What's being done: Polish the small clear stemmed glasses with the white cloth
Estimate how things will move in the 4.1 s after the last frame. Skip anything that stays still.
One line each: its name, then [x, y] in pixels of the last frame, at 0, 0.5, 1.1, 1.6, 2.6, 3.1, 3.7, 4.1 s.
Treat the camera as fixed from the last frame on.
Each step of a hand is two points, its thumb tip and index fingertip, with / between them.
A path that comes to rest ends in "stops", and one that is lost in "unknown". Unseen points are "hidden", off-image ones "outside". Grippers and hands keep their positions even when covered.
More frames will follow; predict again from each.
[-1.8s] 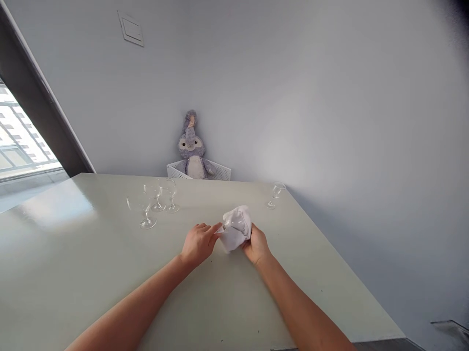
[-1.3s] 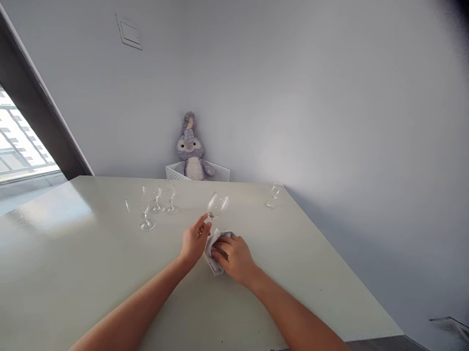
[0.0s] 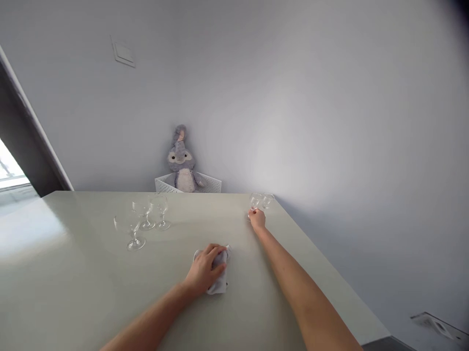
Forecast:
white cloth: [214, 271] [211, 265] [221, 261] [231, 263] [218, 264] [219, 277] [219, 267] [225, 275]
small clear stemmed glass: [163, 213] [163, 213] [165, 217] [211, 241] [203, 248] [207, 250] [204, 249] [210, 251]
left hand: [221, 261]/[226, 250] [173, 230]/[166, 225] [155, 213]/[165, 211] [217, 246]/[210, 232] [211, 241]/[217, 240] [216, 250]/[216, 244] [213, 243]/[217, 246] [221, 257]/[223, 243]
right hand: [252, 211]/[251, 210] [205, 292]/[206, 276] [232, 246]/[235, 257] [238, 244]/[234, 247] [219, 272]/[215, 273] [226, 261]/[220, 270] [218, 276]/[218, 277] [238, 246]/[227, 260]

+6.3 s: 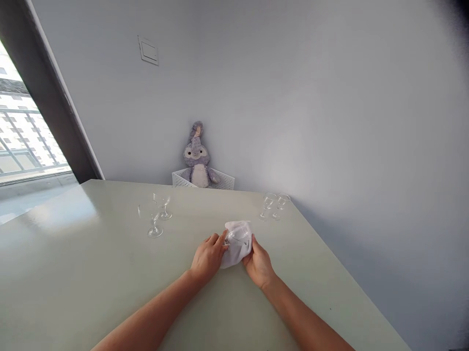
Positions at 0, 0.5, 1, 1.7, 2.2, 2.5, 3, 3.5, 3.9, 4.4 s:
white cloth: [237, 243] [230, 251] [222, 276] [220, 279] [220, 279] [220, 279] [211, 272] [227, 270] [216, 240] [227, 248]
small clear stemmed glass: [233, 239] [215, 225] [235, 218] [254, 212] [255, 208] stops
small clear stemmed glass: [151, 217] [151, 217] [151, 217] [151, 217] [151, 217] [151, 217] [152, 218] [171, 216] [202, 232] [213, 237]
right hand: [251, 235]/[241, 235] [232, 249]/[225, 250] [223, 255]/[223, 250] [250, 213]/[250, 213] [253, 214]/[254, 210] [252, 227]/[251, 225] [201, 311]/[212, 294] [235, 236]/[239, 248] [211, 248]/[207, 238] [220, 257]/[217, 258]

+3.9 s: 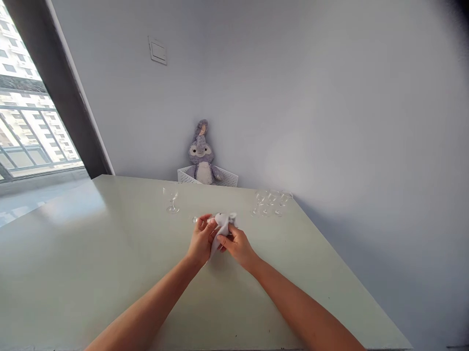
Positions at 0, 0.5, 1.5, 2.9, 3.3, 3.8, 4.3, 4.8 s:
white cloth: [223, 231] [232, 238] [249, 223] [216, 263] [214, 265] [214, 265] [214, 265] [230, 249]
small clear stemmed glass: [210, 222] [221, 227] [232, 226] [210, 200] [260, 218] [268, 209] stops
small clear stemmed glass: [171, 200] [171, 200] [171, 200] [171, 200] [171, 200] [171, 200] [170, 199] [183, 197]
left hand: [215, 221]/[215, 219] [222, 226]/[227, 221] [220, 233]/[219, 241] [216, 212]/[216, 209] [239, 233]/[244, 222] [198, 215]/[195, 213] [163, 202]/[167, 205] [176, 193]/[181, 195]
right hand: [219, 236]/[215, 228] [227, 245]/[224, 246] [249, 251]/[244, 231] [229, 246]/[227, 248] [246, 224]/[245, 221] [261, 215]/[261, 215] [248, 236]/[245, 236] [231, 244]/[231, 253]

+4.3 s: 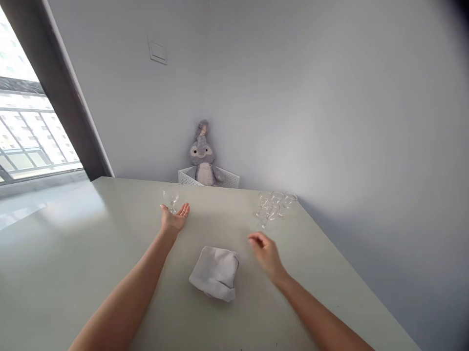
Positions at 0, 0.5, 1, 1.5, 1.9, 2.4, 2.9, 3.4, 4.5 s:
white cloth: [215, 273] [233, 255] [280, 266] [248, 232] [246, 262] [258, 256] [287, 229] [251, 223] [233, 268]
small clear stemmed glass: [171, 202] [184, 201] [231, 210] [235, 225] [248, 233] [261, 237] [241, 227] [250, 234] [213, 204]
left hand: [163, 205]/[168, 208] [176, 196]/[182, 198] [222, 206]/[224, 206] [238, 224]/[238, 219] [249, 238]/[250, 222] [238, 239]/[239, 226] [230, 237]/[222, 248] [236, 241]/[237, 239] [216, 215]/[214, 216]
right hand: [252, 242]/[249, 241] [235, 250]/[234, 259] [291, 232]/[278, 237] [244, 245]/[238, 229] [254, 243]/[244, 236] [263, 242]/[257, 245] [278, 251]/[268, 236] [264, 217]/[253, 224] [231, 265]/[233, 258]

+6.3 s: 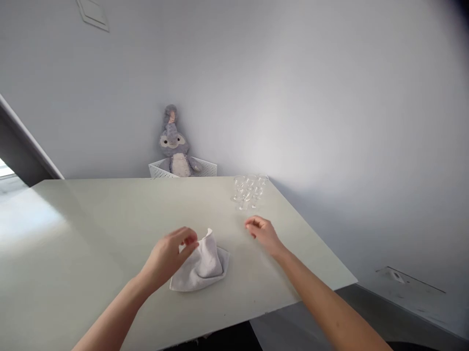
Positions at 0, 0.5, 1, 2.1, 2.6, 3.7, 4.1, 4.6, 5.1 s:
white cloth: [202, 265] [201, 260] [215, 271] [214, 273] [212, 273] [232, 274] [256, 266] stops
left hand: [194, 244]/[194, 246] [179, 281]/[189, 282] [176, 244]/[183, 240] [184, 246]/[188, 246] [175, 254]/[181, 252] [204, 273]/[210, 254] [179, 293]/[184, 277] [173, 299]/[180, 283] [172, 301]/[180, 286]
right hand: [250, 227]/[247, 226] [232, 267]/[219, 265] [243, 237]/[239, 236] [251, 242]/[247, 245] [249, 258]/[242, 259] [221, 254]/[223, 249] [268, 234]/[274, 243] [276, 233]/[278, 244] [276, 237]/[276, 245]

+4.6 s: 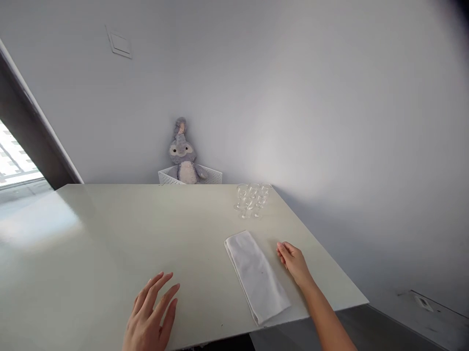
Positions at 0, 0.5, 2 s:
white cloth: [256, 277] [256, 277] [265, 264]
right hand: [278, 243]/[280, 255] [278, 248]/[278, 256] [259, 272]/[254, 255]

